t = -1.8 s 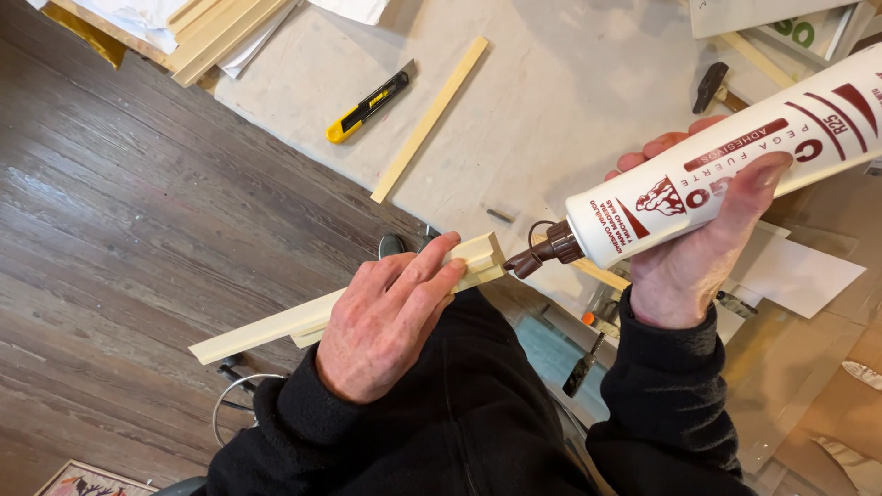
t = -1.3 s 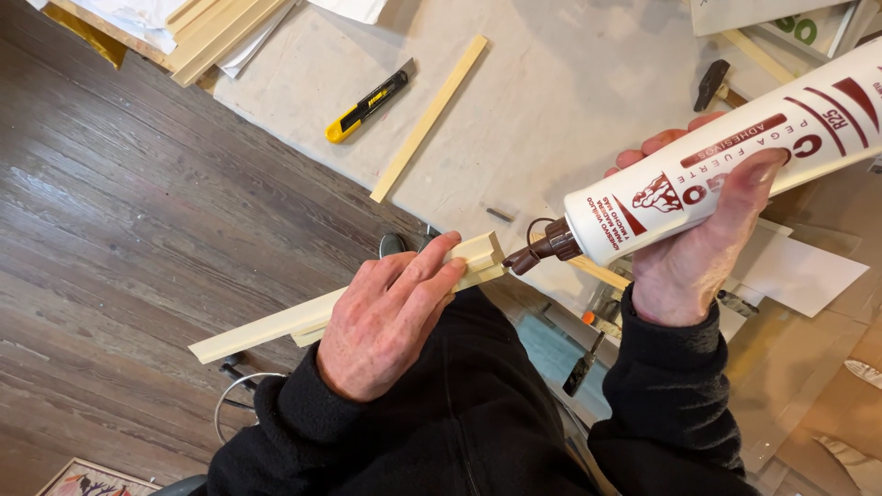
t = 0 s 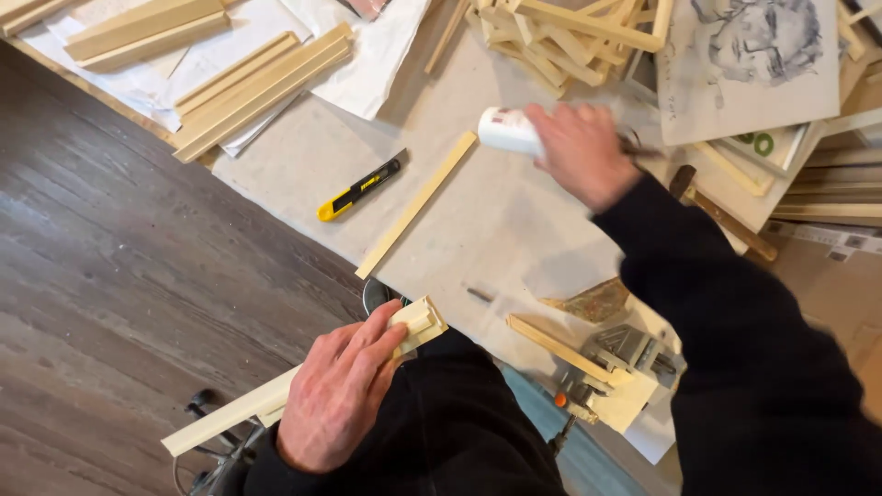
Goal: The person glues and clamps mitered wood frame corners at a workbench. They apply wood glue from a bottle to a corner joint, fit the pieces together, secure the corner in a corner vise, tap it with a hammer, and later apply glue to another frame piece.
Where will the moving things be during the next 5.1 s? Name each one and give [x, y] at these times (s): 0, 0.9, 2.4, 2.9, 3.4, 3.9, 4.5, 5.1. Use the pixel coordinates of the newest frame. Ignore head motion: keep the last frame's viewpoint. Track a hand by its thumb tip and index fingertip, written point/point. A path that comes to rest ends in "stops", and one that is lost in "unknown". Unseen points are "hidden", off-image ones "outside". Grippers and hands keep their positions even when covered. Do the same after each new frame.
white wood glue bottle: [531, 134] [523, 110] hidden hidden hidden hidden hidden hidden
long mitered wood strip: [289, 386] [265, 381] outside outside stops
short mitered wood strip: [411, 342] [387, 380] outside outside outside stops
left hand: [396, 359]/[397, 323] [373, 400]/[390, 354] outside outside outside stops
right hand: [540, 165]/[537, 116] [503, 330]/[466, 318] outside outside outside outside outside outside

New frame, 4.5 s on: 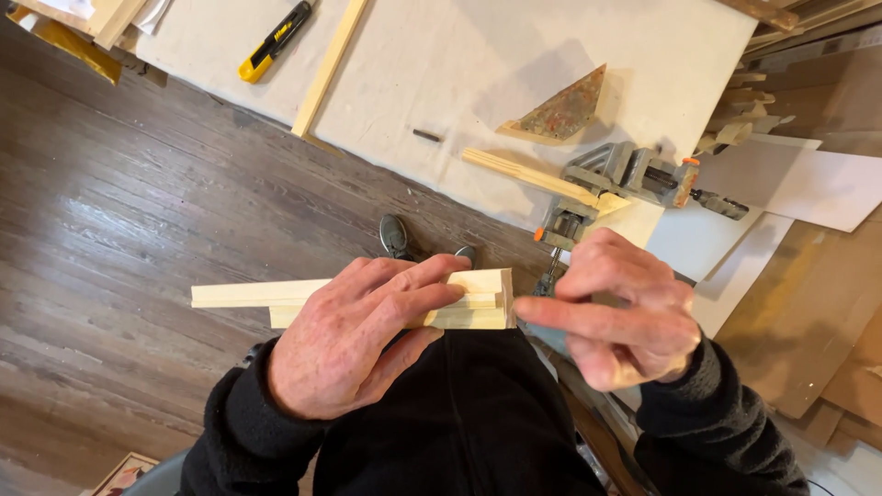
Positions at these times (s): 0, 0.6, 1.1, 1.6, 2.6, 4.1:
right hand: [555, 337]/[526, 317] [561, 314]/[518, 295] [564, 337]/[519, 300] [569, 337]/[527, 300] [566, 326]/[523, 290] [561, 300]/[520, 270]

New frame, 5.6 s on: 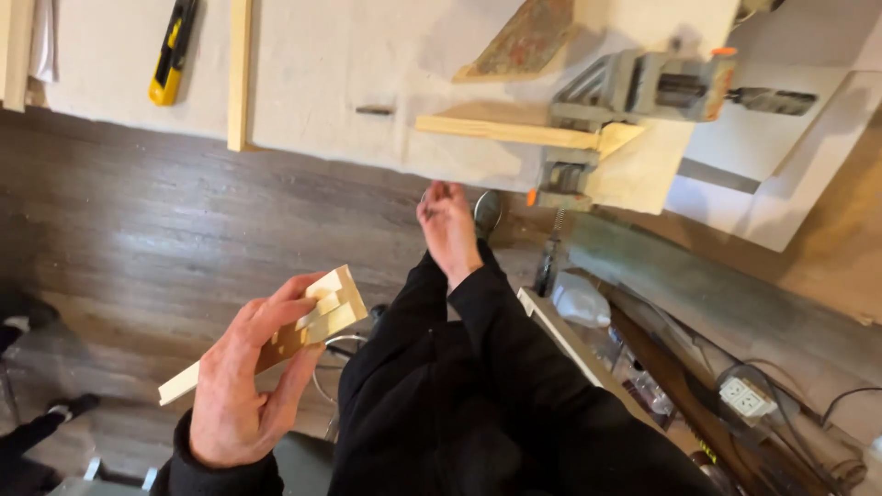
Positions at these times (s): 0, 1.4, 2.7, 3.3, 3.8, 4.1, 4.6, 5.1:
long mitered wood strip: [269, 331] [663, 103] outside outside outside outside outside outside
short mitered wood strip: [303, 338] [593, 207] [541, 136] [541, 136] [541, 136] [541, 136] [529, 130] [522, 135]
paint-stained triangular block: [526, 41] [526, 41] [535, 34] [571, 52] [590, 77] [590, 77] [599, 77] [582, 93]
left hand: [315, 341]/[300, 297] [657, 261]/[702, 240] [565, 54]/[564, 14] [590, 23]/outside [632, 41]/outside [623, 45]/outside [546, 129]/[554, 50] [498, 124]/[532, 89]
right hand: [431, 206]/[443, 181] [625, 153]/[581, 75] outside outside outside outside [675, 33]/outside [627, 81]/outside

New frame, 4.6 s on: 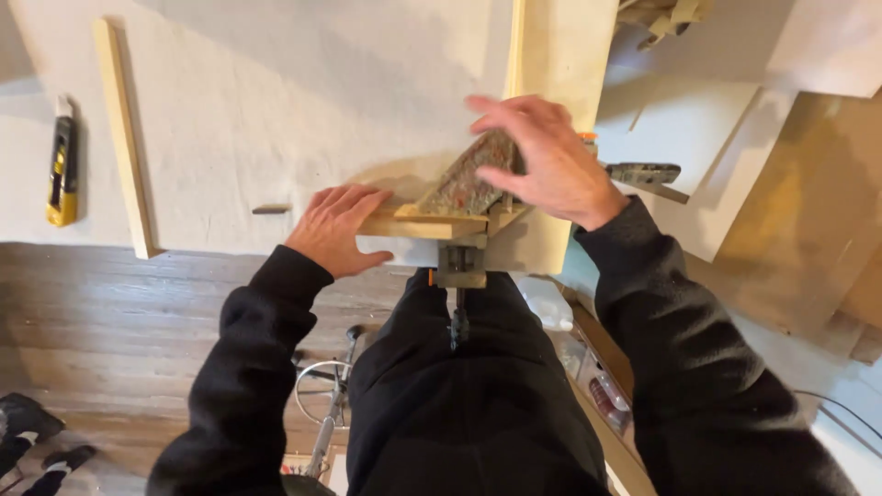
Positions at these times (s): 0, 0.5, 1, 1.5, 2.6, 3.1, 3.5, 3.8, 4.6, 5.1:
short mitered wood strip: [407, 229] [410, 227] [418, 220] [375, 211] [409, 211] [411, 204] [413, 205] [410, 203] [415, 201] [392, 222]
paint-stained triangular block: [464, 182] [451, 188] [446, 181] [451, 166] [455, 161] [462, 154] [465, 156] [458, 151] [466, 156] [481, 156]
black vise screw handle: [459, 328] [459, 328] [459, 328] [459, 328] [431, 326] [433, 325] [432, 327] [434, 323] [429, 321] [422, 328]
left hand: [396, 246]/[394, 184] [367, 234]/[391, 205] [370, 232]/[395, 214] [431, 234]/[455, 213] [434, 229]/[443, 215] [438, 227]/[447, 211] [442, 227]/[449, 211] [436, 227]/[445, 210] [445, 228]/[452, 210] [462, 249]/[483, 205]
right hand: [481, 177]/[477, 124] [462, 204]/[442, 142] [458, 198]/[440, 135] [456, 187]/[442, 125] [439, 324]/[432, 314] [444, 319]/[425, 317] [441, 324]/[421, 325] [441, 325]/[434, 319] [455, 315]/[435, 318] [504, 82]/[519, 63]

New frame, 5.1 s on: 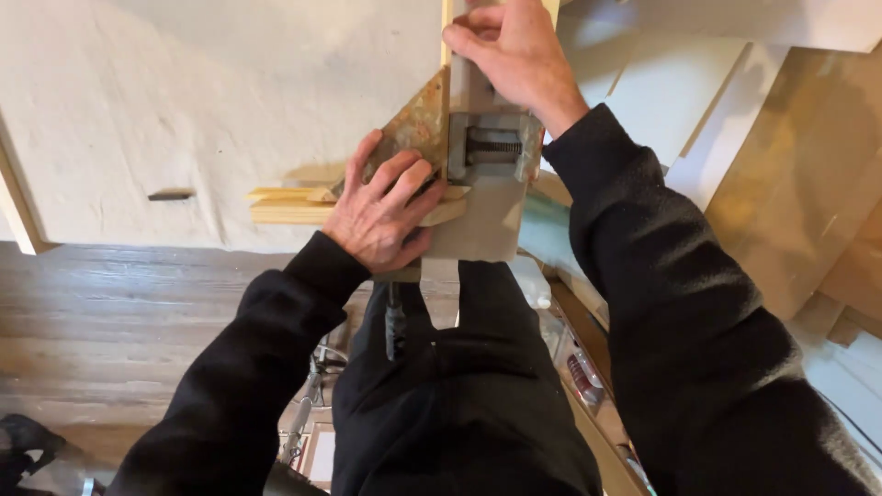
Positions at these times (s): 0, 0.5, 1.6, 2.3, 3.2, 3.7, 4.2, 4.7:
long mitered wood strip: [446, 48] [450, 35] [439, 26] stops
short mitered wood strip: [345, 214] [346, 208] [338, 204] [343, 200] [337, 200] [335, 206] [322, 212] [440, 222]
paint-stained triangular block: [416, 131] [411, 131] [408, 123] [410, 123] [408, 123] [406, 128] [384, 131] [433, 121]
black vise screw handle: hidden hidden [590, 122] [596, 131] [587, 133] [577, 141] [549, 141] [587, 152]
left hand: [421, 237]/[437, 187] [420, 229]/[433, 195] [431, 217]/[435, 191] [431, 217]/[440, 183] [426, 224]/[434, 192] [427, 219]/[430, 189] [409, 225]/[415, 190] [426, 227]/[435, 190]
right hand: [447, 38]/[463, 14] [445, 42]/[469, 31] [585, 152]/[589, 118] [593, 149]/[587, 131] [582, 148]/[584, 131] [563, 154]/[583, 156] [531, 167]/[551, 150] [432, 321]/[390, 327]

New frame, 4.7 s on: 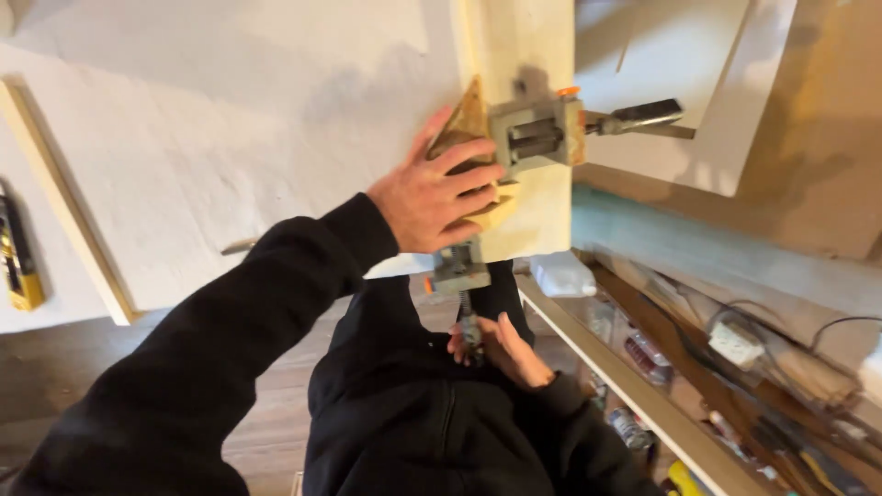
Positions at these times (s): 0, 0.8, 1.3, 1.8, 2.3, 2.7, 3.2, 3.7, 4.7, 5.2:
short mitered wood strip: [489, 214] [470, 193] [406, 215] [387, 206] [376, 208] [377, 210] [379, 212] [376, 212] [371, 200] [372, 196]
paint-stained triangular block: [466, 121] [447, 101] [436, 128] stops
black vise screw handle: [471, 339] hidden hidden hidden [446, 321] [451, 323] hidden hidden hidden hidden
left hand: [477, 222]/[479, 185] [452, 201]/[474, 170] [323, 202]/[344, 192] [320, 195]/[337, 187] [315, 196]/[332, 184] [313, 198]/[329, 186] [317, 200]/[333, 186] [326, 198]/[339, 183] [325, 190]/[339, 175] [322, 187]/[337, 171]
right hand: [497, 309]/[457, 323] [416, 255]/[492, 211] [413, 240]/[487, 206] [408, 231]/[460, 198] [453, 317]/[441, 304] [433, 311]/[462, 298] [400, 239]/[462, 199] [403, 235]/[458, 197] [467, 172]/[485, 171] [471, 168]/[486, 169]

